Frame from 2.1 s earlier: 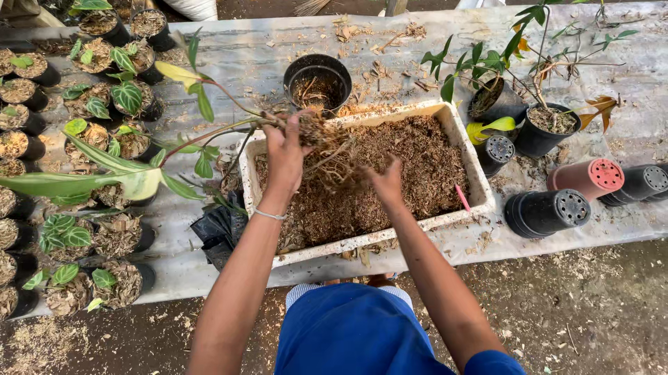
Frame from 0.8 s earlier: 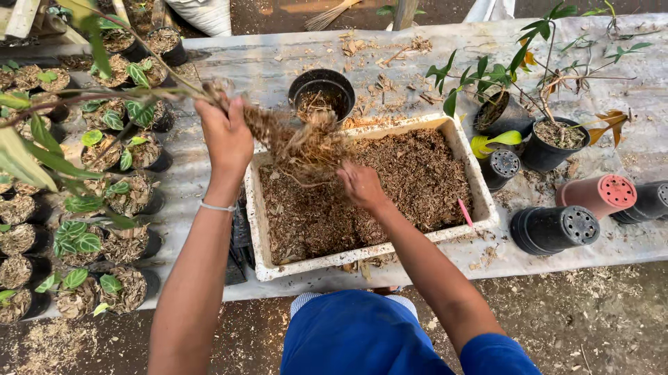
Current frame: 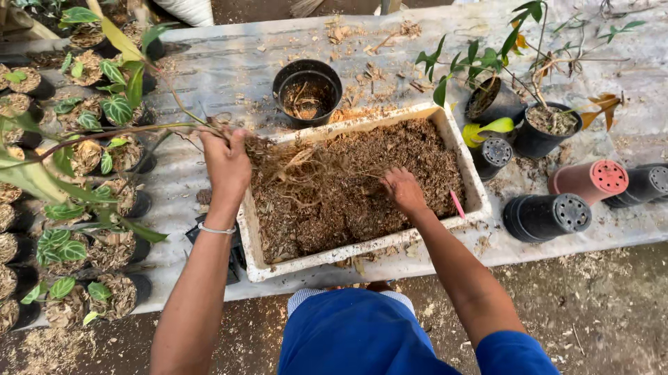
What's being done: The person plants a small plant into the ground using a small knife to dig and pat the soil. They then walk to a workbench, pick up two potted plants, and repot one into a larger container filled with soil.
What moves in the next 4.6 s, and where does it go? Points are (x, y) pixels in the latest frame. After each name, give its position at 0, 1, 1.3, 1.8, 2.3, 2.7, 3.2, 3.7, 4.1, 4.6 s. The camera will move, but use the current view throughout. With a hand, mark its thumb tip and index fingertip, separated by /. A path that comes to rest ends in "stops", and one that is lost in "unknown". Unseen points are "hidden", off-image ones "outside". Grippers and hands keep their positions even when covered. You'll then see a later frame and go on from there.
variegated leafy plant with root ball: (198, 127) (159, 72) (277, 104) (288, 119) (277, 136) (248, 149) (249, 140) (292, 106) (302, 112) (235, 124)
left hand: (238, 126)/(223, 129) (208, 105)/(204, 86) (285, 146)/(286, 110) (296, 161)/(299, 127) (292, 168)/(288, 151) (274, 169)/(268, 157) (291, 165)/(275, 147) (303, 128)/(305, 113) (321, 125)/(314, 111) (245, 130)/(257, 129)
right hand: (381, 180)/(390, 182) (344, 142)/(350, 126) (309, 137)/(317, 111) (334, 148)/(345, 121) (309, 177)/(319, 151) (292, 190)/(292, 175) (315, 160)/(315, 150) (341, 139)/(340, 132) (332, 154)/(333, 144) (401, 167)/(412, 156)

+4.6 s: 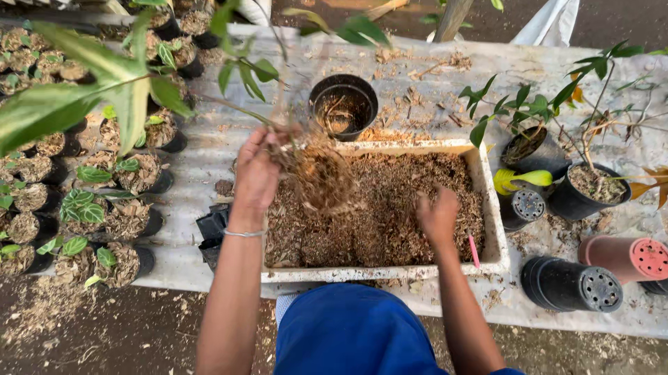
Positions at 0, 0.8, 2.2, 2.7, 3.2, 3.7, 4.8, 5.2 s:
variegated leafy plant with root ball: (266, 123) (178, 209) (304, 178) (329, 169) (339, 175) (343, 157) (338, 158) (335, 157)
small pink-handled knife: (473, 249) (483, 237) (375, 207) (398, 141) (393, 140) (390, 150) (367, 176) (367, 176)
left hand: (274, 130)/(286, 132) (190, 212)/(192, 205) (303, 192)/(302, 182) (323, 206)/(324, 195) (331, 183)/(324, 162) (344, 162)/(343, 152) (342, 158)/(335, 164) (340, 158)/(335, 162)
right hand: (422, 195)/(436, 187) (483, 248)/(492, 247) (368, 220)/(357, 221) (363, 152)/(361, 153) (346, 156)/(348, 157) (358, 155)/(365, 173) (360, 183)/(366, 193) (358, 186)/(363, 195)

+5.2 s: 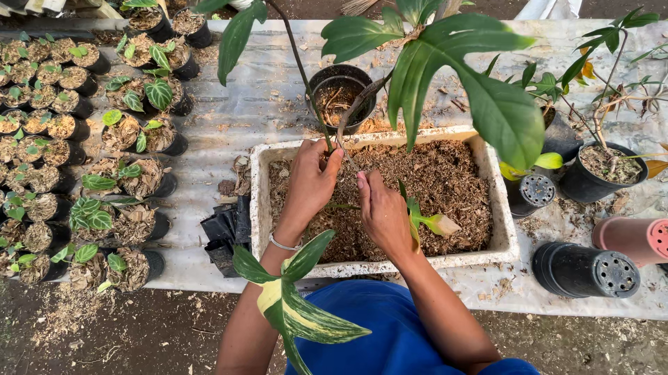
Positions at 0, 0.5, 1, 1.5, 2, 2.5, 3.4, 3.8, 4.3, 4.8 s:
variegated leafy plant with root ball: (336, 151) (342, 160) (343, 161) (350, 173) (353, 198) (345, 182) (346, 175) (334, 173) (338, 177) (343, 185)
small pink-handled knife: (360, 174) (362, 175) (363, 174) (407, 159) (410, 149) (379, 181) (385, 165) (366, 182) (357, 198) (359, 208)
left hand: (341, 152)/(337, 156) (346, 161)/(340, 163) (355, 165)/(347, 167) (364, 170)/(361, 170) (357, 192)/(363, 190) (353, 174)/(357, 178) (348, 188)/(352, 156) (336, 174)/(332, 169) (340, 183)/(334, 190) (346, 191)/(344, 194)
right hand: (361, 179)/(367, 188) (362, 178)/(368, 183) (366, 176)/(368, 186) (399, 164)/(386, 178) (394, 156)/(391, 166) (384, 181)/(381, 195) (382, 170)/(382, 178) (363, 187)/(368, 190) (359, 205)/(364, 207) (362, 217)/(368, 220)

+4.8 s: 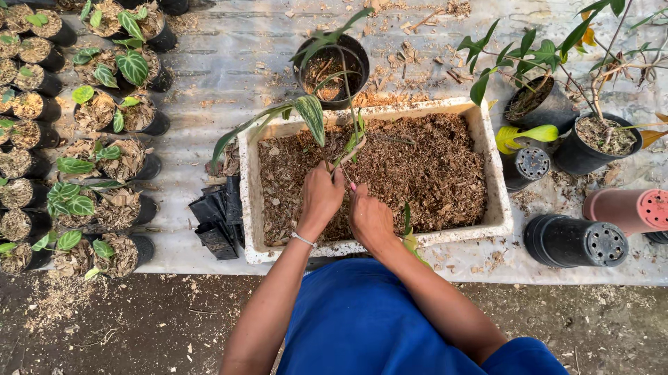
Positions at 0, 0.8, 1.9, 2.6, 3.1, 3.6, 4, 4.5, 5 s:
variegated leafy plant with root ball: (335, 162) (341, 153) (347, 157) (342, 165) (344, 173) (339, 175) (349, 171) (339, 178) (342, 182)
small pink-handled knife: (352, 185) (360, 175) (362, 174) hidden hidden hidden hidden hidden (368, 183)
left hand: (339, 168)/(336, 172) (345, 162)/(345, 162) (347, 166)/(349, 172) (347, 172)/(351, 171) (351, 179)/(354, 186) (345, 178)/(352, 182) (350, 183)/(352, 182) (352, 182)/(358, 185) (348, 189)/(355, 188)
right hand: (355, 195)/(361, 198) (360, 183)/(367, 185) (364, 186)/(368, 184) (365, 183)/(370, 188) (374, 187)/(375, 189) (370, 182)/(375, 187) (366, 191)/(372, 190) (374, 184)/(378, 187) (368, 185)/(378, 189)

